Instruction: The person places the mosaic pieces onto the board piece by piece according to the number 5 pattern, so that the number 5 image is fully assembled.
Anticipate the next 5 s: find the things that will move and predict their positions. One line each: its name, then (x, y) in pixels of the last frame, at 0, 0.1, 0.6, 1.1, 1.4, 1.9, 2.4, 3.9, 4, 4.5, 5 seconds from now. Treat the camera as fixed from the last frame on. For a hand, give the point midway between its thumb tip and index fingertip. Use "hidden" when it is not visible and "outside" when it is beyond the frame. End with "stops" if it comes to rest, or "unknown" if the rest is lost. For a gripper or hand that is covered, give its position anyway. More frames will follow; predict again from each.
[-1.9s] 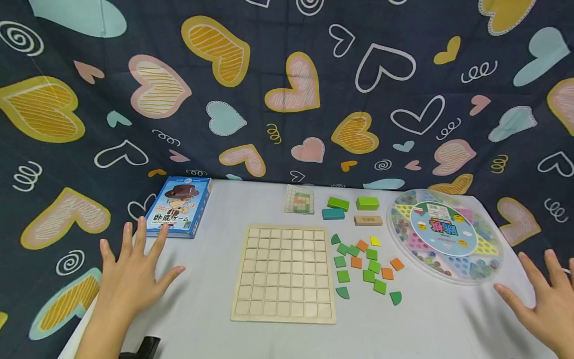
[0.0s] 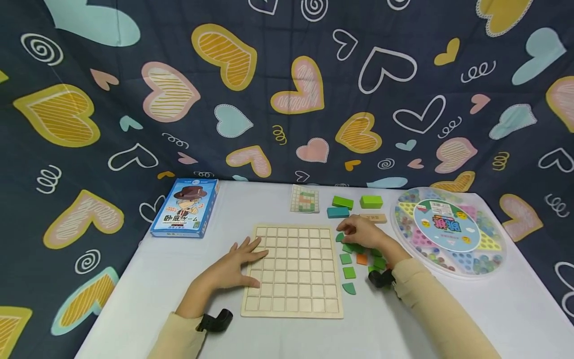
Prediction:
dark green quarter-circle tile: (340, 237) (340, 237) (340, 237) (333, 231) (299, 238) (282, 241) stops
orange square tile: (366, 242) (366, 242) (366, 242) (366, 242) (366, 242) (366, 242) (366, 242) (367, 242) (367, 242) (340, 235) (284, 248)
right hand: (336, 235) (336, 236) (337, 235) (328, 231) (297, 236) (278, 242) (277, 242) (364, 242) (364, 243) (337, 236) (281, 249)

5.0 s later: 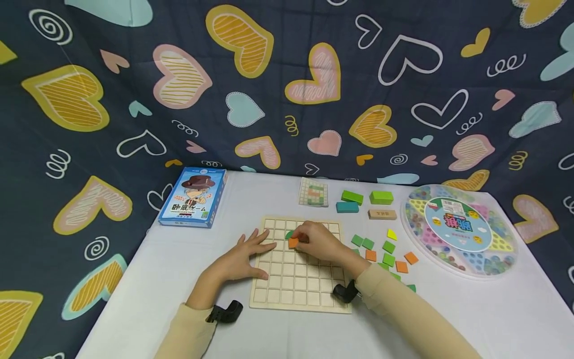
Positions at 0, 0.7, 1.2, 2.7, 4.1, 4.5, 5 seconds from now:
orange square tile: (370, 255) (370, 255) (369, 255) (289, 255) stops
orange square tile: (402, 266) (402, 266) (402, 266) (402, 266) (403, 265) (338, 259) (301, 256)
right hand: (290, 243) (290, 243) (360, 249) (285, 257) (399, 265) (338, 259) (299, 257)

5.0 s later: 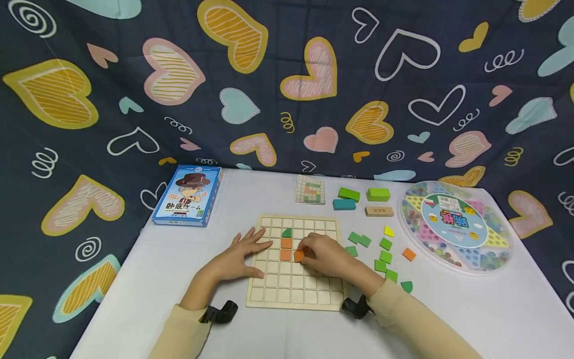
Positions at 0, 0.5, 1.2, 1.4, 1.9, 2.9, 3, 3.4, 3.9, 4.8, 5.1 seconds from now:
orange square tile: (409, 254) (409, 254) (409, 254) (410, 253) (395, 252) (310, 255) stops
light green square tile: (386, 243) (386, 243) (386, 243) (386, 243) (386, 243) (386, 243) (386, 243) (386, 243) (386, 243) (380, 238) (328, 232)
right hand: (296, 256) (301, 254) (409, 253) (409, 255) (390, 253) (306, 256) (308, 255) (355, 236) (383, 227) (374, 237) (323, 232)

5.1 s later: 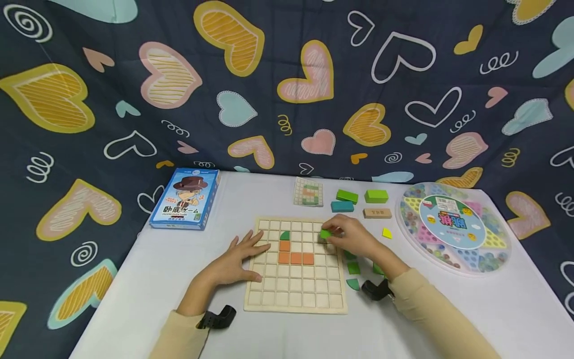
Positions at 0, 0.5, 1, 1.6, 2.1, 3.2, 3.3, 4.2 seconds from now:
light green square tile: (326, 234) (296, 236) stops
dark green square tile: (363, 242) (363, 242) (363, 242) (354, 236) (312, 234) (307, 236) stops
dark green square tile: (350, 254) (350, 254) (350, 254) (350, 254) (350, 254) (350, 254) (350, 254) (330, 240)
right hand: (321, 234) (291, 236) (349, 231) (350, 237) (311, 234) (347, 248) (348, 251) (327, 240)

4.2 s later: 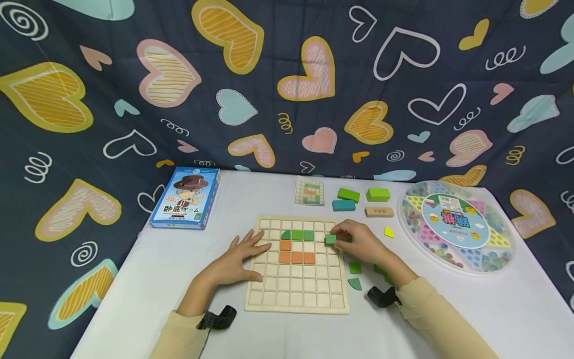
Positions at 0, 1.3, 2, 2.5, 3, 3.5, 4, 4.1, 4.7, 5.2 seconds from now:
dark green square tile: (331, 239) (320, 235) stops
yellow quarter-circle tile: (389, 232) (387, 230) (384, 233) (343, 247) (320, 258) stops
dark green square tile: (353, 238) (353, 238) (353, 238) (353, 238) (353, 238) (353, 238) (353, 238) (354, 238) (330, 252) (323, 263)
right hand: (329, 240) (382, 227) (381, 232) (340, 246) (315, 256) (320, 248) (350, 235) (351, 237) (327, 253) (319, 264)

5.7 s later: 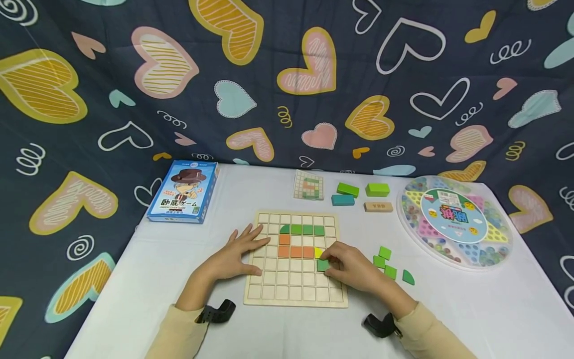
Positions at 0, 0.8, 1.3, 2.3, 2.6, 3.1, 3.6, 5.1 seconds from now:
light green square tile: (385, 253) (385, 253) (385, 253) (385, 254) (375, 252) (324, 279) stops
right hand: (319, 267) (313, 250) (314, 250) (382, 254) (370, 255) (320, 280) (327, 278) (403, 279)

